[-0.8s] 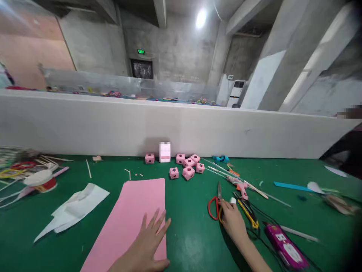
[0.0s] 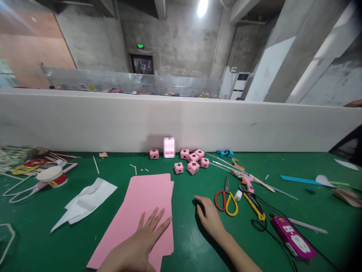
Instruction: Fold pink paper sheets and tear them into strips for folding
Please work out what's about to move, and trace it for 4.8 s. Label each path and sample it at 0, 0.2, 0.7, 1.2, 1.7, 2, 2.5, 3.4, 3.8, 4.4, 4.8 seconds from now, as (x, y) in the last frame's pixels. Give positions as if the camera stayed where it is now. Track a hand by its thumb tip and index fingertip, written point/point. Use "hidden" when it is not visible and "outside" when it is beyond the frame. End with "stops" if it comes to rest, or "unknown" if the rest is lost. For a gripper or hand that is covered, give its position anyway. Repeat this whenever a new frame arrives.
single pink paper sheet: (145, 219) (146, 217) (177, 232) (203, 219) (193, 218) (200, 208) (183, 204) (173, 218) (181, 238) (169, 193) (172, 215)
stack of pink paper: (133, 218) (133, 218) (133, 218) (146, 216) (125, 227) (122, 231) stops
left hand: outside/(171, 218) (160, 263)/(170, 213) outside/(206, 237) (175, 200)/(176, 190) (161, 208)/(161, 199) (158, 196)/(169, 191) (170, 207)/(172, 202) (169, 207)/(164, 197) (179, 218)/(176, 203) (169, 173)/(169, 176) (177, 183)/(177, 189)
right hand: (199, 206)/(194, 198) (197, 209)/(192, 200) (197, 204)/(195, 195) (218, 195)/(215, 185) (213, 194)/(212, 186) (221, 191)/(221, 184) (209, 202)/(209, 188) (193, 225)/(187, 215) (188, 208)/(188, 196) (193, 173)/(195, 159) (186, 187)/(184, 178)

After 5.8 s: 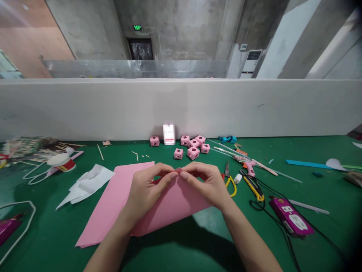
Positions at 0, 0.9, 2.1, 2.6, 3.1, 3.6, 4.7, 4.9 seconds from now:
single pink paper sheet: (173, 203) (182, 213) (157, 185) (155, 188) (163, 187) (161, 187) (177, 204) (174, 200)
left hand: (174, 173)/(175, 175) (182, 186)/(183, 188) (146, 152)/(146, 155) (143, 151)/(141, 153) (145, 155)/(143, 155) (143, 153)/(141, 156) (157, 155)/(153, 165) (153, 154)/(150, 163)
right hand: (180, 174)/(176, 174) (188, 181)/(182, 182) (186, 173)/(188, 172) (189, 171)/(187, 172) (194, 160)/(192, 156) (190, 162)/(187, 164) (200, 150)/(202, 161) (196, 156)/(195, 163)

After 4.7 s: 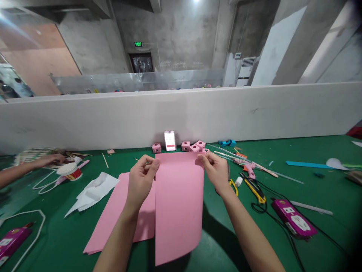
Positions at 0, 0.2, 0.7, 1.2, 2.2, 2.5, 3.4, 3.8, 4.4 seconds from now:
single pink paper sheet: (179, 204) (176, 200) (181, 199) (186, 200) (183, 180) (184, 175) (179, 168) (176, 164) (176, 163)
left hand: (160, 160)/(156, 169) (156, 159)/(153, 168) (158, 160)/(155, 169) (157, 160)/(153, 169) (160, 160)/(158, 171) (163, 163)/(161, 172) (162, 160)/(152, 171) (159, 158)/(150, 170) (157, 157)/(148, 170)
right hand: (198, 154)/(201, 164) (194, 159)/(194, 166) (194, 162)/(196, 167) (195, 161)/(196, 165) (196, 156)/(199, 163) (197, 155)/(202, 164) (195, 157)/(200, 164) (192, 163)/(194, 170) (191, 163)/(198, 169)

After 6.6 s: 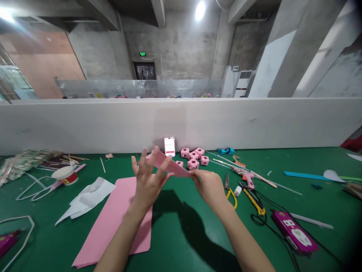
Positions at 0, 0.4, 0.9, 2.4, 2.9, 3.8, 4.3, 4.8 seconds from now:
single pink paper sheet: (171, 165) (177, 180) (179, 192) (182, 192) (175, 185) (181, 180) (176, 176) (169, 181)
left hand: (168, 171)/(167, 157) (173, 179)/(175, 180) (175, 183)/(177, 188) (177, 182)/(178, 182) (160, 175)/(160, 174) (167, 173)/(168, 173) (157, 166)/(159, 168) (164, 171)/(166, 174)
right hand: (192, 174)/(189, 176) (188, 180)/(187, 184) (181, 186)/(181, 188) (183, 183)/(179, 183) (197, 171)/(196, 172) (199, 172)/(197, 175) (208, 168)/(208, 170) (190, 173)/(189, 164)

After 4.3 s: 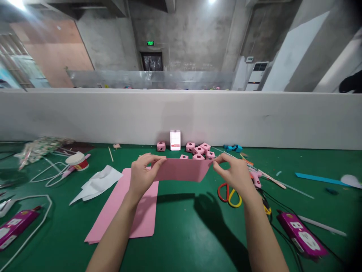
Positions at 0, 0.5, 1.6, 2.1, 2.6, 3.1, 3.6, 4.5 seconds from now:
single pink paper sheet: (182, 169) (175, 174) (192, 180) (186, 179) (185, 180) (184, 181) (183, 184) (178, 177)
left hand: (164, 158)/(165, 160) (171, 164)/(173, 167) (154, 161)/(156, 163) unknown
right hand: (216, 163)/(215, 166) (197, 167)/(196, 158) (199, 169)/(196, 173) (195, 170)/(192, 173) (194, 172)/(190, 174) (190, 174)/(186, 175) (187, 176)/(187, 178) (203, 169)/(201, 171)

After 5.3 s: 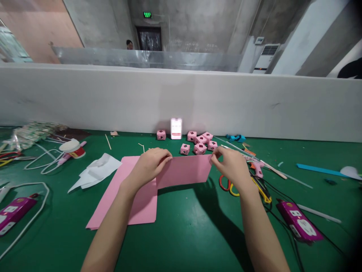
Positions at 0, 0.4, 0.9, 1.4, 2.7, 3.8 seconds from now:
left hand: (170, 157)/(171, 161) (171, 157)/(172, 161) (178, 162)/(179, 165) (165, 153)/(166, 157) (183, 166)/(184, 170) (181, 164)/(180, 167)
right hand: (215, 156)/(214, 158) (210, 151)/(208, 150) (186, 165)/(185, 166) (200, 163)/(200, 165) (189, 166)/(190, 170) (193, 167)/(189, 167)

